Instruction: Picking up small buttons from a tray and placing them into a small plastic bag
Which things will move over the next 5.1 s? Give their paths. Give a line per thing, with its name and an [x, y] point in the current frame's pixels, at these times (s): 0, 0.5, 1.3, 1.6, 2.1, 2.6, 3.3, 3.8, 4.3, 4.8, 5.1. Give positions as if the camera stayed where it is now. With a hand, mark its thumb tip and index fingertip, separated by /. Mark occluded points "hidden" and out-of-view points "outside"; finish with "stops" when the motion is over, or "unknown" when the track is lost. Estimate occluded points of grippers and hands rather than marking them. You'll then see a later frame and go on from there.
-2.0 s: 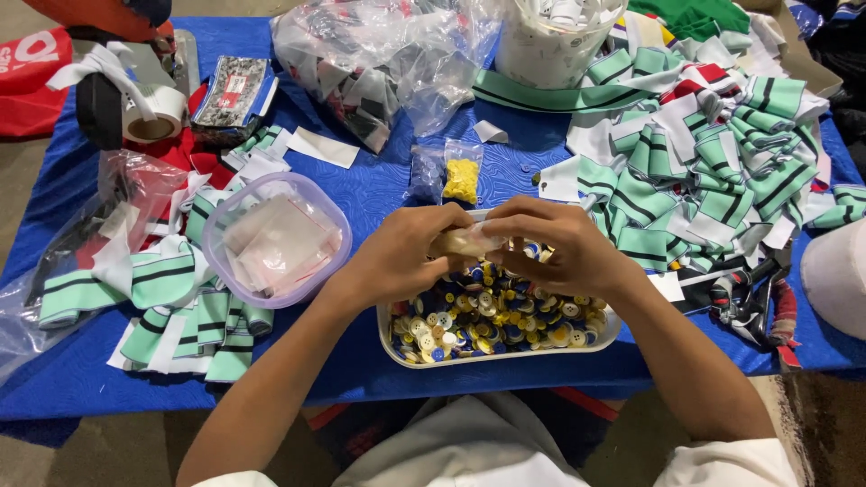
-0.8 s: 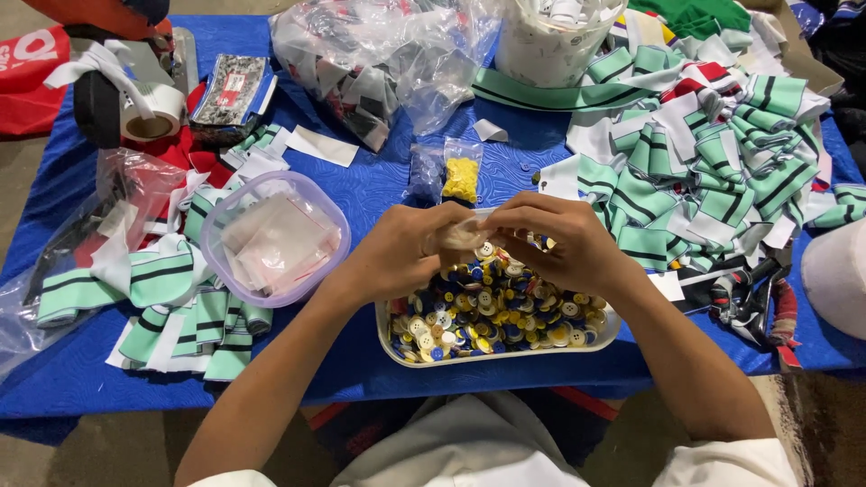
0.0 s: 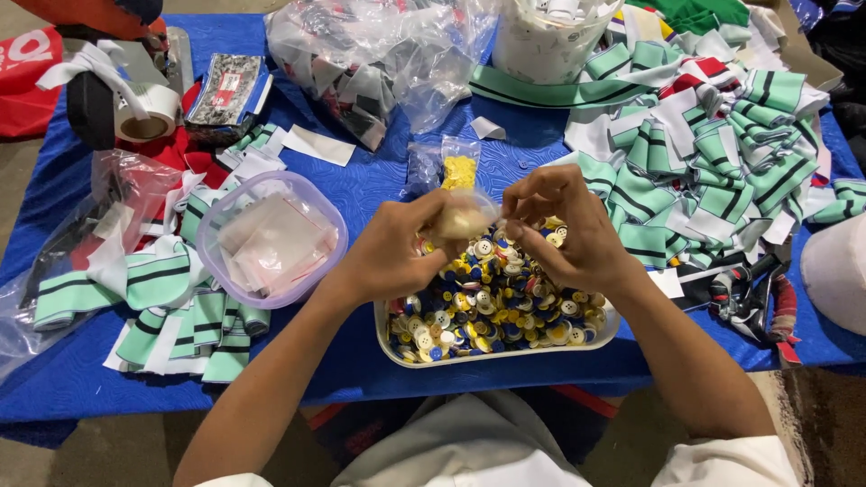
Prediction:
small clear plastic bag of cream buttons: [463, 219] [460, 219] [459, 236] [453, 230] [450, 230] [452, 232] [456, 236] [460, 238] [464, 236] [459, 232] [456, 229]
left hand: [465, 245]/[471, 215] [470, 239]/[470, 211] [479, 262]/[482, 212] [472, 249]/[473, 223] [478, 252]/[472, 222] [480, 251]/[473, 224] [478, 258]/[469, 225] [479, 267]/[479, 212] [477, 259]/[480, 211] [482, 257]/[484, 198] [471, 252]/[482, 202]
right hand: [511, 225]/[516, 199] [486, 265]/[486, 258] [503, 238]/[488, 230] [503, 233]/[486, 226] [487, 257]/[482, 256] [496, 265]/[481, 259] [507, 233]/[493, 228] [509, 220]/[498, 216] [522, 242]/[516, 246] [519, 256]/[501, 258] [513, 238]/[494, 239]

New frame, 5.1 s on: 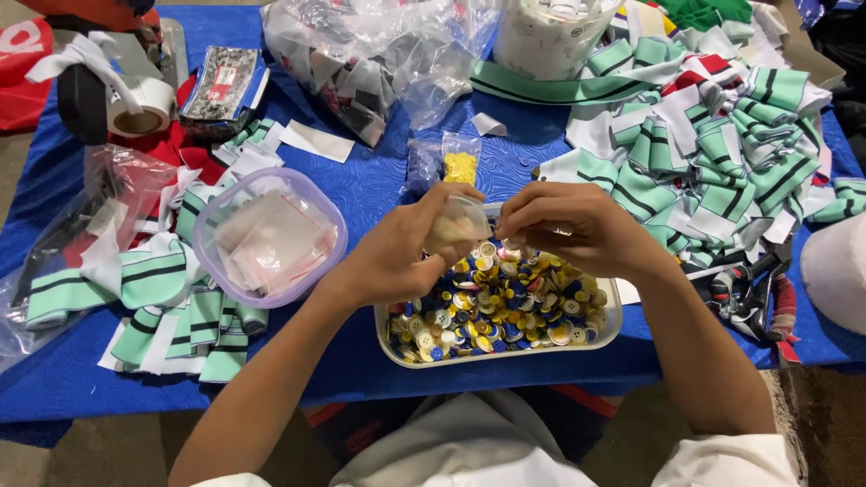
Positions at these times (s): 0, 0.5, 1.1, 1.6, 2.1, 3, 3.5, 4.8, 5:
small clear plastic bag of cream buttons: [457, 225] [465, 238] [463, 240] [470, 244] [468, 240] [466, 244] [465, 252] [461, 245] [458, 242]
left hand: [472, 248]/[484, 198] [469, 263]/[477, 213] [475, 273]/[480, 213] [477, 280]/[497, 208] [478, 270]/[496, 211] [473, 273]/[481, 235] [477, 280]/[472, 251] [471, 263]/[472, 242] [481, 269]/[480, 238]
right hand: [515, 235]/[496, 236] [500, 244]/[492, 231] [492, 250]/[477, 226] [497, 246]/[477, 212] [500, 247]/[473, 219] [501, 249]/[474, 220] [499, 265]/[474, 250] [498, 254]/[474, 234] [500, 250]/[473, 241]

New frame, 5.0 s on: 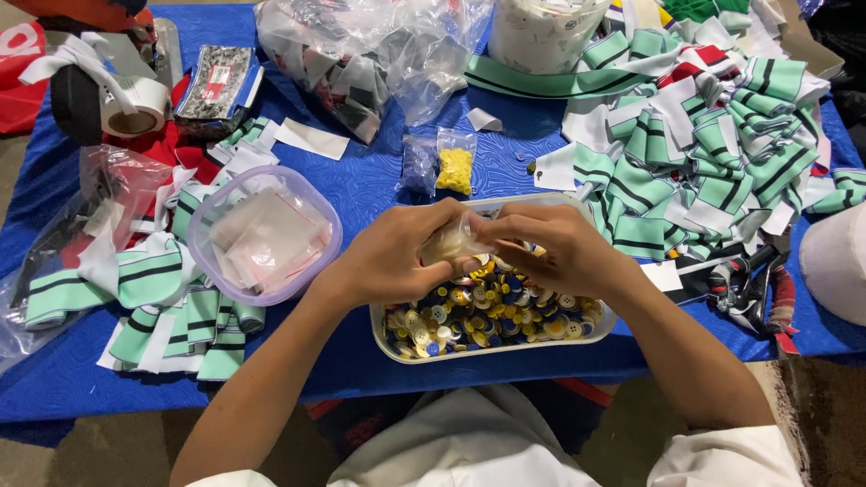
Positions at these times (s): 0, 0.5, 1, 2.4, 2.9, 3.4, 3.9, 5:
left hand: [475, 266]/[474, 235] [467, 268]/[484, 218] [472, 262]/[481, 230] [477, 264]/[480, 239] [475, 259]/[489, 227] [474, 258]/[489, 226] [478, 276]/[491, 225] [472, 262]/[479, 219]
right hand: [495, 247]/[467, 238] [519, 234]/[492, 220] [495, 238]/[470, 218] [490, 258]/[462, 227] [488, 258]/[458, 223] [495, 254]/[467, 235] [499, 243]/[481, 231] [504, 232]/[490, 221]

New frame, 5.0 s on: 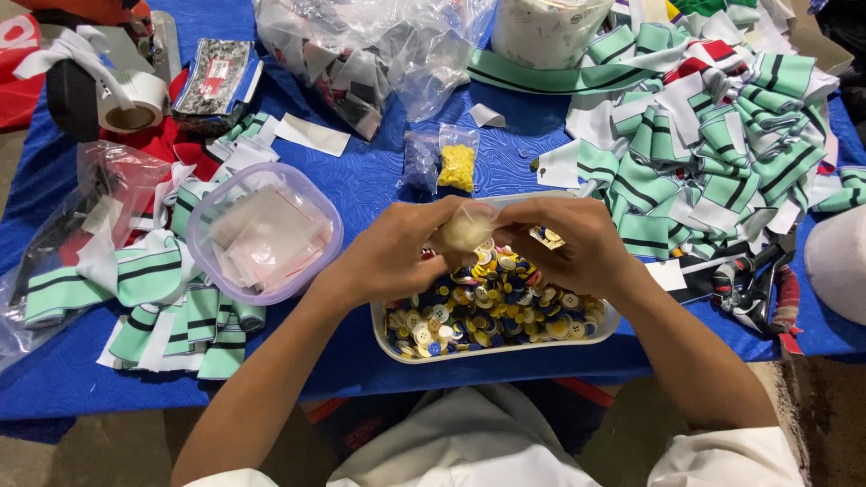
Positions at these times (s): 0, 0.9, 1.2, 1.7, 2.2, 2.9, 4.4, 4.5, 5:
small clear plastic bag of cream buttons: [465, 229] [448, 227] [441, 217] [447, 218] [448, 221] stops
left hand: [474, 261]/[481, 218] [478, 250]/[477, 220] [471, 233]/[469, 196] [476, 236]/[468, 200] stops
right hand: [507, 231]/[493, 219] [494, 266]/[482, 265] [501, 257]/[484, 250] [496, 253]/[478, 246] [495, 259]/[469, 249] [496, 248]/[472, 239] [505, 245]/[476, 235] [504, 241]/[478, 234] [507, 237]/[488, 230]

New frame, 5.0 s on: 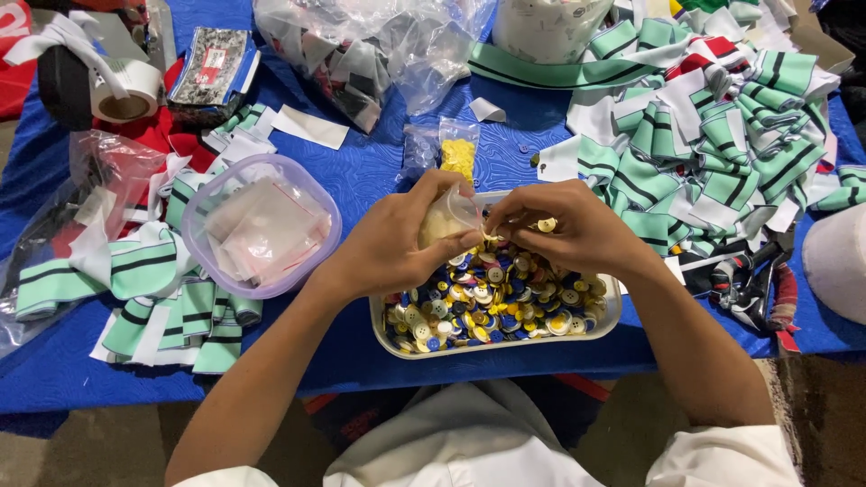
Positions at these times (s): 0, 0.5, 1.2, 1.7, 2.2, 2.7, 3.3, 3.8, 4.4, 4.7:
small clear plastic bag of cream buttons: [451, 221] [461, 241] [455, 225] [451, 223] [450, 224] [453, 224] [452, 224] [459, 238] [462, 240] [462, 222]
left hand: [477, 237]/[471, 196] [478, 267]/[480, 228] [479, 245]/[474, 212] [479, 244]/[473, 211] [479, 242]/[474, 215] [480, 242]/[475, 217] [481, 244]/[474, 218] [479, 262]/[473, 225] [475, 270]/[480, 223] [471, 251]/[487, 202]
right hand: [507, 233]/[488, 225] [506, 229]/[492, 214] [540, 253]/[514, 244] [509, 236]/[482, 226] [516, 246]/[479, 237] [520, 226]/[484, 223] [505, 248]/[491, 242] [506, 222]/[494, 226] [501, 229]/[489, 220] [527, 229]/[496, 213]

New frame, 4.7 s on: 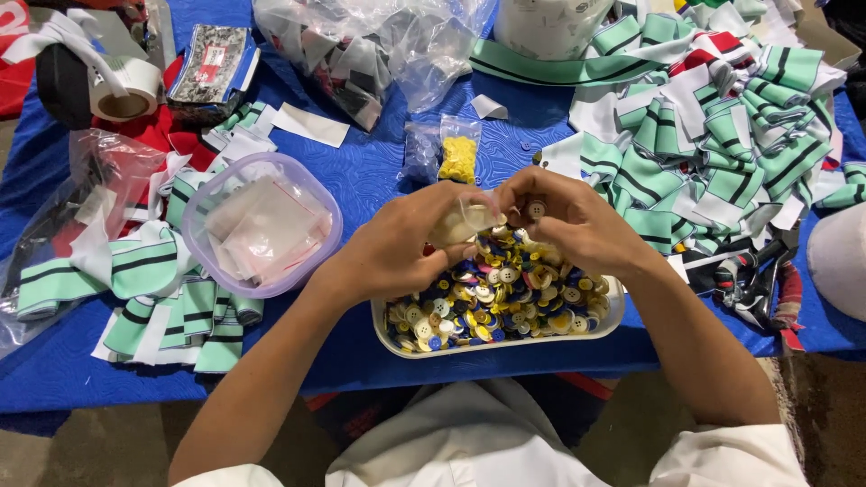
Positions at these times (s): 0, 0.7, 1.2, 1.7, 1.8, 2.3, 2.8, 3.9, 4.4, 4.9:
small clear plastic bag of cream buttons: [464, 221] [457, 220] [461, 233] [463, 247] [463, 246] [458, 232] [458, 233] [468, 226] stops
left hand: [474, 249]/[490, 200] [474, 238]/[475, 204] [478, 257]/[481, 222] [478, 272]/[484, 238] [477, 271]/[481, 238] [481, 252]/[477, 222] [479, 260]/[486, 218] [484, 257]/[480, 226] [479, 255]/[476, 229] [478, 250]/[484, 222]
right hand: [530, 228]/[498, 212] [510, 233]/[494, 234] [507, 234]/[492, 225] [500, 247]/[498, 240] [501, 248]/[493, 242] [496, 252]/[472, 221] [499, 242]/[472, 221] [503, 231]/[496, 223] [500, 235]/[491, 226] [498, 246]/[473, 222]

